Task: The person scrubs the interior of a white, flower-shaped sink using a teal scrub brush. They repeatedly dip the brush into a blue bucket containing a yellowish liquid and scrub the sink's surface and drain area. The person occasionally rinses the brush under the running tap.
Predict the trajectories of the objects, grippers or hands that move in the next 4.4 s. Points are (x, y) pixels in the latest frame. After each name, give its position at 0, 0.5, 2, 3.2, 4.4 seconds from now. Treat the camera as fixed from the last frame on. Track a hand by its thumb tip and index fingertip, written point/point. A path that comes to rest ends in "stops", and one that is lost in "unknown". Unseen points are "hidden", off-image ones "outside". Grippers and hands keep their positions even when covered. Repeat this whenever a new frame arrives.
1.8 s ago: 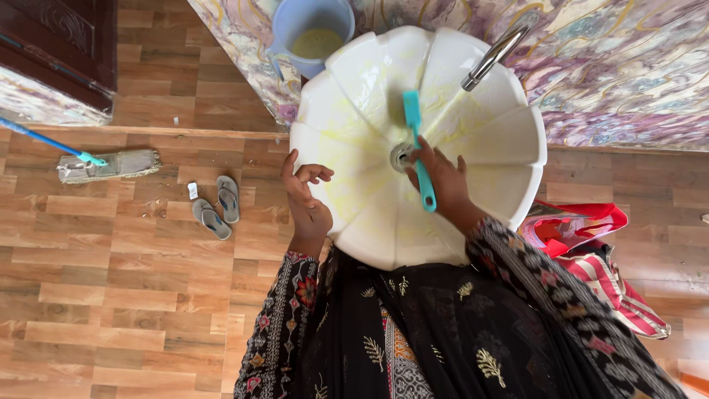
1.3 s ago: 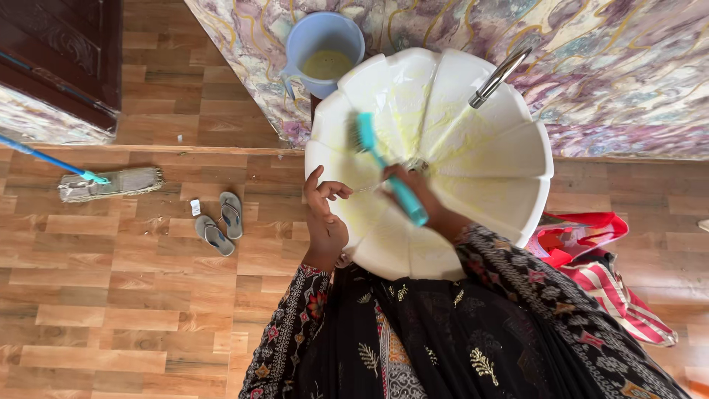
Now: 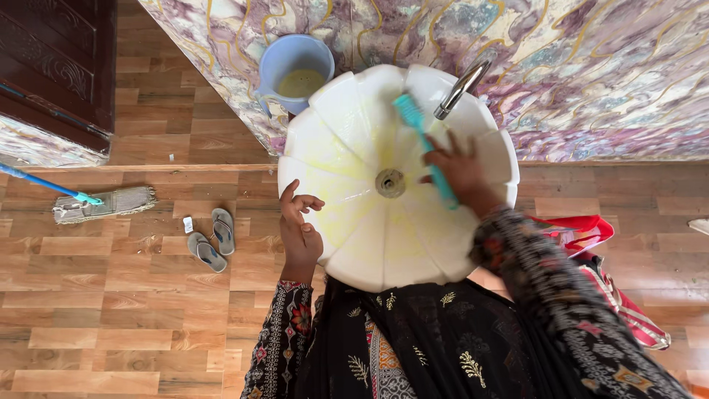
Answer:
teal scrub brush: (429, 151) (446, 155) (439, 200) (477, 206) (476, 220)
left hand: (305, 224)/(297, 181) (304, 223)/(301, 181) (340, 178)/(339, 175) (338, 189)/(340, 189) (356, 194)/(352, 189)
right hand: (424, 185)/(429, 166) (435, 191)/(443, 172) (435, 221)/(439, 208) (466, 222)/(471, 221) (461, 223)/(460, 216)

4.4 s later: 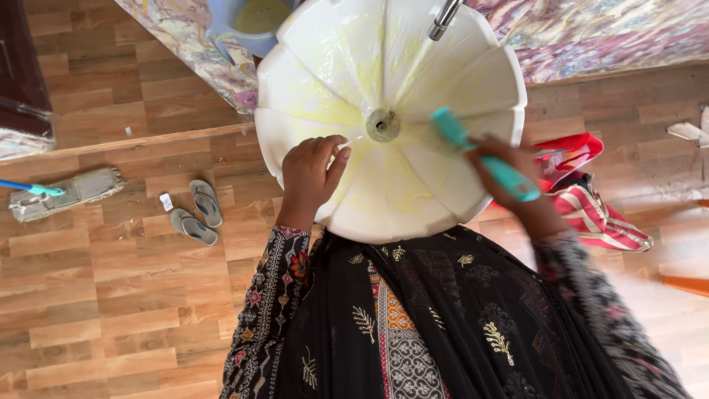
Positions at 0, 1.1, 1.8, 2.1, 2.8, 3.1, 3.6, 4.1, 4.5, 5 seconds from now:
teal scrub brush: (483, 156) (461, 135) (505, 169) (413, 202) (427, 154) (364, 194) (350, 160) (331, 144) (332, 121) (360, 100)
left hand: (347, 147)/(342, 143) (342, 142)/(334, 139) (352, 151)/(348, 144) (361, 157)/(358, 146) (293, 157)/(301, 131) (286, 150)/(296, 130) (268, 172)/(289, 152) (319, 212)/(295, 159) (317, 207)/(289, 156) (317, 189)/(285, 146)
right hand: (466, 163)/(464, 155) (457, 143)/(457, 127) (493, 172)/(483, 163) (404, 208)/(400, 201) (416, 165)/(422, 158) (361, 219)/(364, 205) (336, 180)/(343, 164) (316, 161)/(320, 131) (321, 150)/(329, 112) (362, 130)/(362, 99)

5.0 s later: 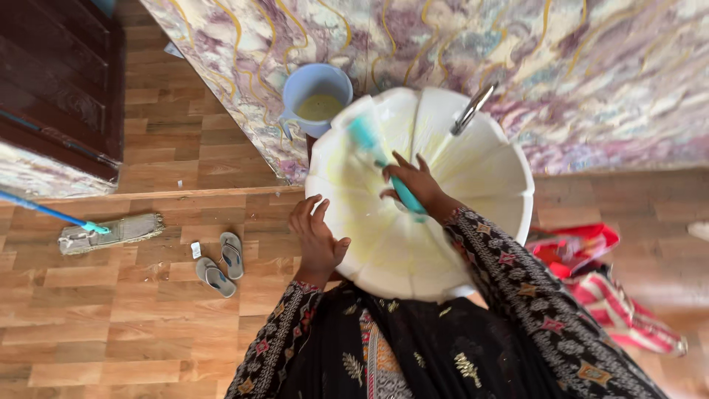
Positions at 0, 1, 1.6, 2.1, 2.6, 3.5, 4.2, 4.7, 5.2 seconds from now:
teal scrub brush: (387, 168) (428, 174) (466, 163) (428, 203) (419, 196) (447, 202) (463, 217) (500, 209) (464, 222)
left hand: (349, 237)/(326, 200) (350, 217)/(320, 193) (352, 222)/(324, 196) (357, 231)/(334, 198) (364, 223)/(340, 193) (367, 214)/(345, 187) stops
right hand: (386, 193)/(388, 168) (421, 202)/(427, 180) (451, 188)/(465, 172) (422, 226)/(432, 209) (416, 223)/(421, 205) (437, 222)/(448, 207) (452, 236)/(462, 223) (474, 230)/(487, 223) (449, 241)/(460, 230)

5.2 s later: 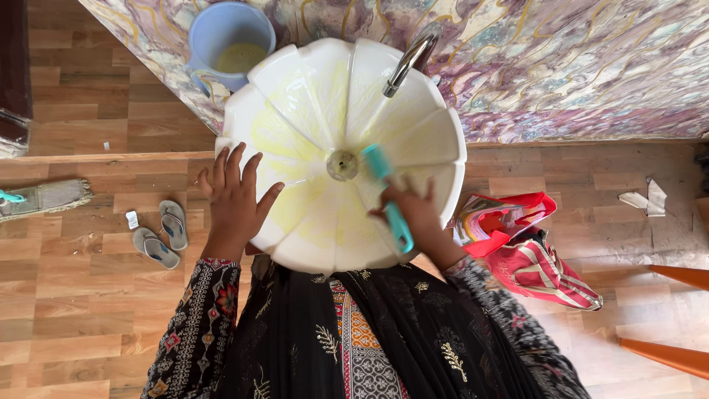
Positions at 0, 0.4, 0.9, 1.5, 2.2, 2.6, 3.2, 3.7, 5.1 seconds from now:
teal scrub brush: (389, 198) (377, 177) (360, 203) (385, 207) (463, 176) (475, 155) (426, 201) (351, 207) (291, 196)
left hand: (281, 185)/(258, 156) (280, 187)/(257, 159) (276, 185)/(253, 157) (273, 182)/(252, 157) (275, 181)/(253, 156) (274, 180)/(253, 155) (276, 174)/(254, 151) (278, 174)/(257, 148) (262, 198)/(245, 155)
right hand: (373, 217)/(385, 206) (365, 191)/(372, 177) (360, 221)/(363, 208) (377, 214)/(374, 202) (447, 185)/(443, 180) (456, 165)/(457, 162) (411, 211)/(410, 217) (347, 208)/(349, 214) (281, 218)/(283, 194)

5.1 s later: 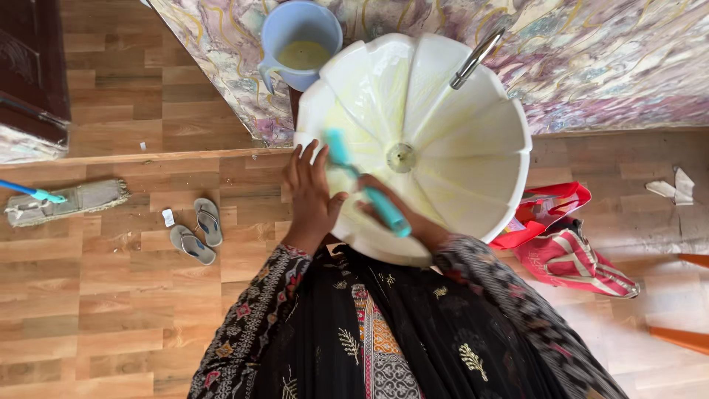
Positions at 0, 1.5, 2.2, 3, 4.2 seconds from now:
teal scrub brush: (366, 185) (338, 147) (353, 115) (401, 160) (416, 112)
left hand: (346, 188)/(324, 146) (366, 197)/(362, 193) (360, 172)/(359, 165) (415, 201)/(410, 198) (425, 162)/(425, 153)
right hand: (356, 207)/(356, 183) (426, 160)/(425, 156) (434, 162)/(434, 158) (444, 154)/(438, 154) (534, 145)/(511, 142)

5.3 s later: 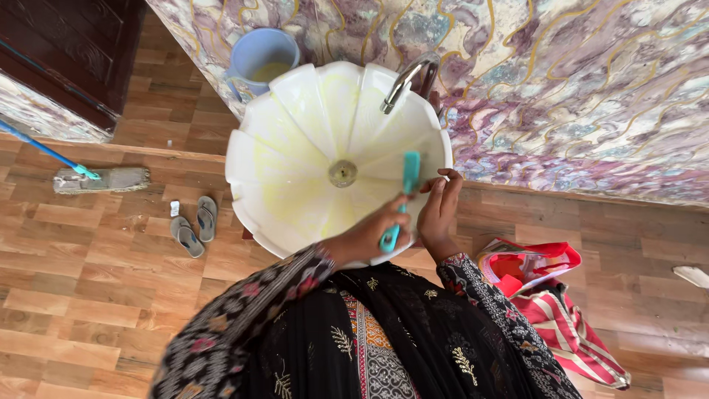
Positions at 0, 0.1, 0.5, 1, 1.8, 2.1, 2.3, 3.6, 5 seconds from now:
teal scrub brush: (401, 203) (383, 228) (366, 214) (320, 180) (287, 193) (326, 214) (263, 191) (323, 219) (297, 225)
left hand: (404, 242)/(397, 235) (385, 261)/(381, 249) (361, 249)/(362, 242) (321, 211)/(312, 204) (296, 225)/(283, 219) (320, 239)/(317, 227) (272, 227)/(263, 225) (322, 257)/(319, 248) (297, 252)/(287, 245)
right hand: (442, 179)/(440, 171) (442, 181)/(438, 172) (437, 181)/(435, 173) (440, 178)/(437, 174) (429, 178)/(430, 176) (414, 174)/(416, 173) (403, 173)/(409, 171) (429, 166)/(433, 166) (406, 171)/(409, 171)

